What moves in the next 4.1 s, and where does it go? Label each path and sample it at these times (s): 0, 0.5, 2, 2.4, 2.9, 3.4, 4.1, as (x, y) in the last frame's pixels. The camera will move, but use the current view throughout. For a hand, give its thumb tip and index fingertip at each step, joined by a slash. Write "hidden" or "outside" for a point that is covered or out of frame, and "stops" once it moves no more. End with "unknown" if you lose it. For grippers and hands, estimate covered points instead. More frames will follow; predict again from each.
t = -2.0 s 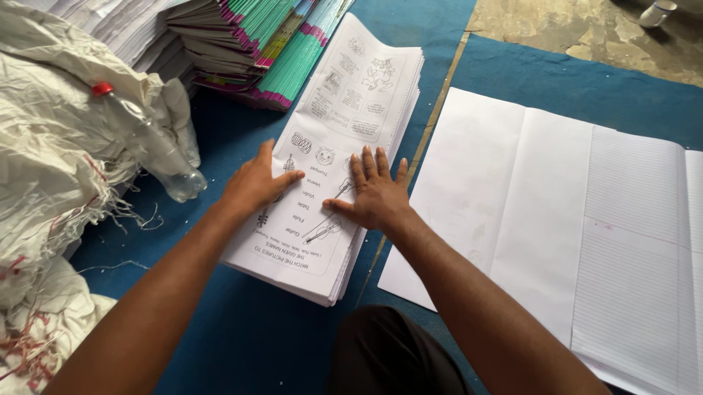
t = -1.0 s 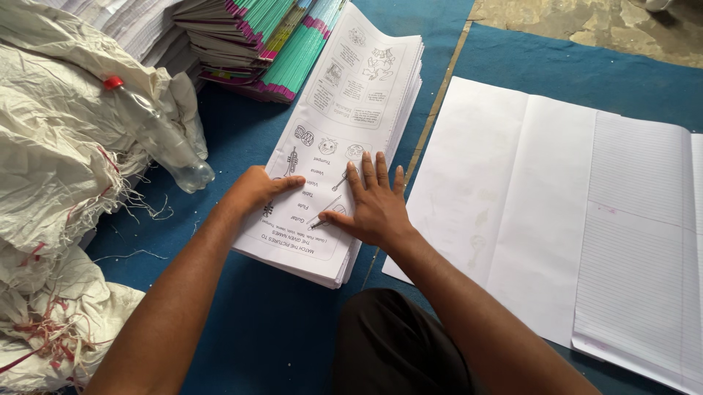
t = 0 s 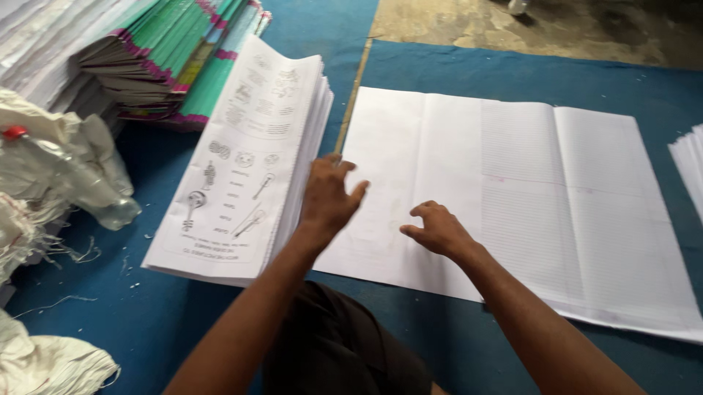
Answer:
left hand: (365, 187)/(350, 168) (463, 248)/(460, 237) (482, 259)/(482, 256) (492, 276)/(488, 283) (491, 272)/(484, 282) (483, 258)/(489, 275) (481, 242)/(482, 250)
right hand: (402, 230)/(414, 216) (498, 260)/(512, 258) (502, 257)/(513, 262) (505, 259)/(511, 262) (502, 289)/(509, 276) (510, 276)/(510, 276) (514, 258)/(529, 282)

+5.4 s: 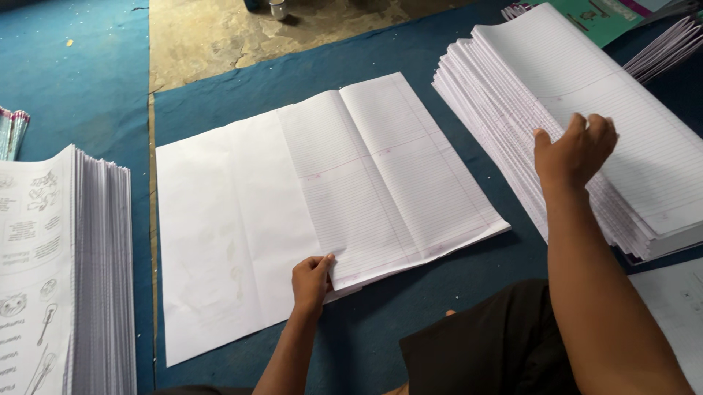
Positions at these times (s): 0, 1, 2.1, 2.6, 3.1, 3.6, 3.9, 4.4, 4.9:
bunch of large ruled sheets: (376, 173) (376, 173) (376, 173) (376, 173) (376, 173) (376, 173) (376, 173) (358, 170) (359, 171)
folded section of ruled paper: (593, 104) (593, 104) (524, 96) (443, 107) (420, 146) (423, 155) stops
right hand: (540, 133)/(574, 122) (543, 141)/(569, 140) (521, 130)/(529, 113) (456, 109)/(467, 83) (451, 160)/(457, 142) (459, 174)/(472, 150) (463, 175)/(472, 153) (460, 172)/(464, 148) (457, 172)/(462, 149)

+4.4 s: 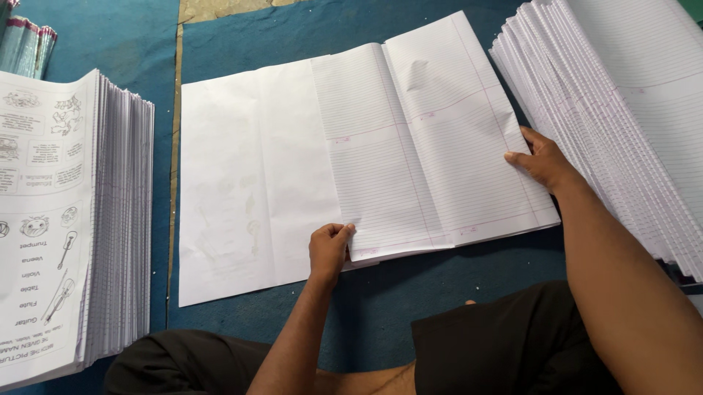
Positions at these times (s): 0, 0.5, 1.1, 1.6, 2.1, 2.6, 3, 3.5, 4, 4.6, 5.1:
bunch of large ruled sheets: (393, 145) (394, 146) (394, 145) (390, 149) (419, 133) (462, 144) (458, 135) (459, 134) (460, 132) (444, 137) (445, 137)
folded section of ruled paper: (461, 132) (460, 133) (461, 134) (459, 134) (462, 110) hidden hidden hidden hidden hidden hidden
left hand: (351, 226)/(351, 234) (352, 227)/(352, 235) (352, 224)/(354, 232) (367, 204)/(369, 217) (456, 172)/(460, 180) (440, 211)/(440, 204) (434, 222)/(433, 214) (447, 213)/(442, 213) (458, 211)/(461, 217) (422, 215)/(427, 217) (429, 219)/(425, 216)
right hand: (504, 157)/(513, 130) (500, 157)/(510, 131) (501, 159)/(510, 134) (500, 162)/(515, 137) (434, 144)/(457, 154) (501, 147)/(515, 145) (507, 163)/(517, 166) (502, 168)/(518, 160) (501, 172)/(517, 165) (479, 173)/(494, 172) (476, 179)/(495, 176)

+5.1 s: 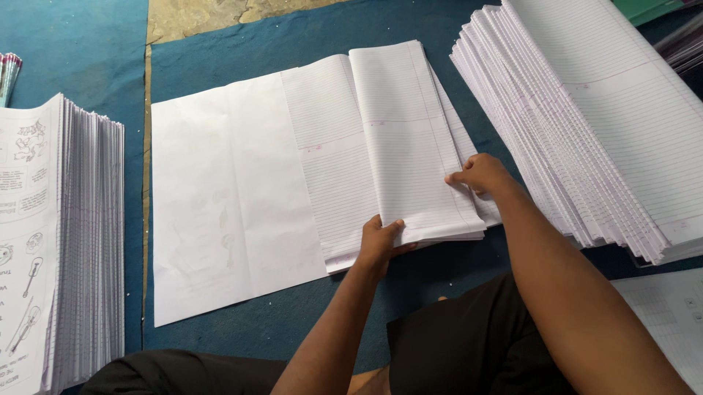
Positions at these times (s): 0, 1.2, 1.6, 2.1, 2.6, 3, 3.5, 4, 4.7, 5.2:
bunch of large ruled sheets: (411, 140) (352, 143) (319, 153) (314, 163) (309, 170) stops
left hand: (400, 221)/(398, 219) (354, 250)/(350, 242) (320, 263)/(319, 262) (230, 268)/(230, 265) (184, 271)/(164, 268) (179, 269)/(160, 270) (181, 266)/(174, 268) (185, 273)/(155, 269) (165, 267)/(152, 264) (175, 258)/(152, 251)
right hand: (445, 180)/(464, 176) (387, 182)/(389, 173) (353, 195)/(357, 187) (343, 204)/(349, 197) (342, 211)/(348, 203) stops

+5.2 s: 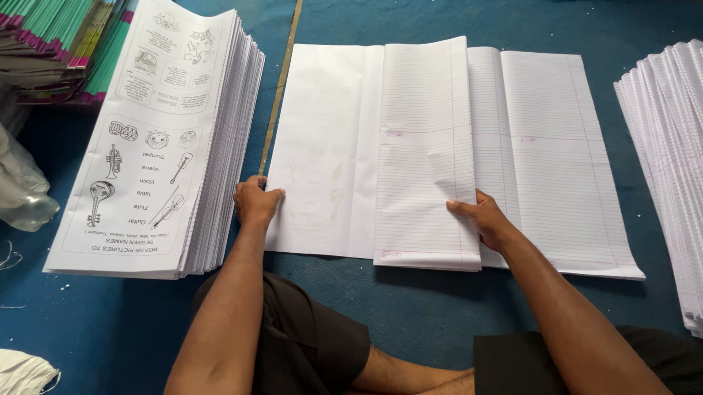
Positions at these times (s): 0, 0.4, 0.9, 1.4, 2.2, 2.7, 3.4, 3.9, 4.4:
white sheet printed with instrument pictures: (338, 149) (339, 149) (338, 148) (339, 148) (342, 147) (344, 145) (363, 136) (406, 148) (412, 147)
bunch of large ruled sheets: (426, 150) (428, 152) (427, 150) (427, 151) (421, 146) (412, 143) (418, 143) hidden hidden
left hand: (284, 193)/(264, 181) (281, 193)/(266, 182) (277, 188)/(261, 180) (274, 183)/(271, 181) (292, 168)/(287, 177) (318, 166)/(318, 168) (365, 166)/(367, 181) (360, 203)/(362, 202) (367, 208)/(366, 207)
right hand: (447, 202)/(453, 196) (448, 203)/(453, 198) (448, 202)/(453, 196) (449, 201)/(454, 197) (440, 197)/(444, 191) (434, 195)/(437, 190) (432, 196)/(436, 190) (435, 195)/(433, 187) (439, 197)/(436, 187)

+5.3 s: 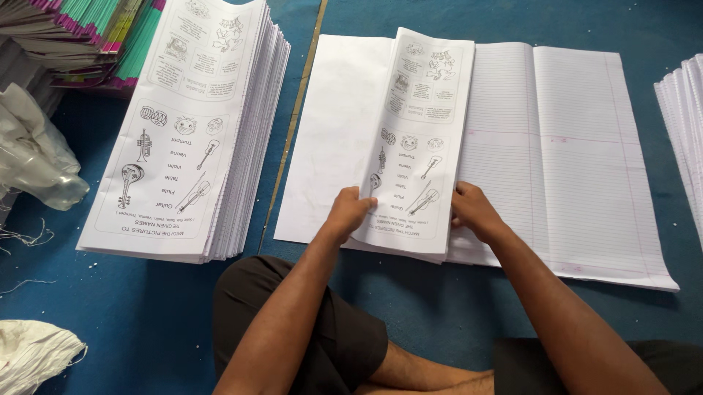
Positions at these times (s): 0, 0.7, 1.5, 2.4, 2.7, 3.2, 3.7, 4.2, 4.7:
white sheet printed with instrument pictures: (422, 143) (409, 139) (406, 144) (429, 81) (453, 58) (465, 41) stops
left hand: (374, 201)/(374, 202) (367, 195)/(366, 194) (364, 175)/(375, 179) (385, 84)/(392, 86) (399, 91)/(408, 92) (398, 98)/(399, 99) (392, 98)/(397, 107) (391, 128)/(395, 137) (390, 142)/(391, 151)
right hand: (443, 188)/(440, 197) (448, 174)/(430, 184) (444, 196)/(442, 179) (463, 157)/(471, 141) (474, 105)/(484, 84) (492, 96)/(502, 76) (485, 96)/(487, 87) (472, 124)/(474, 116) (462, 140)/(462, 135)

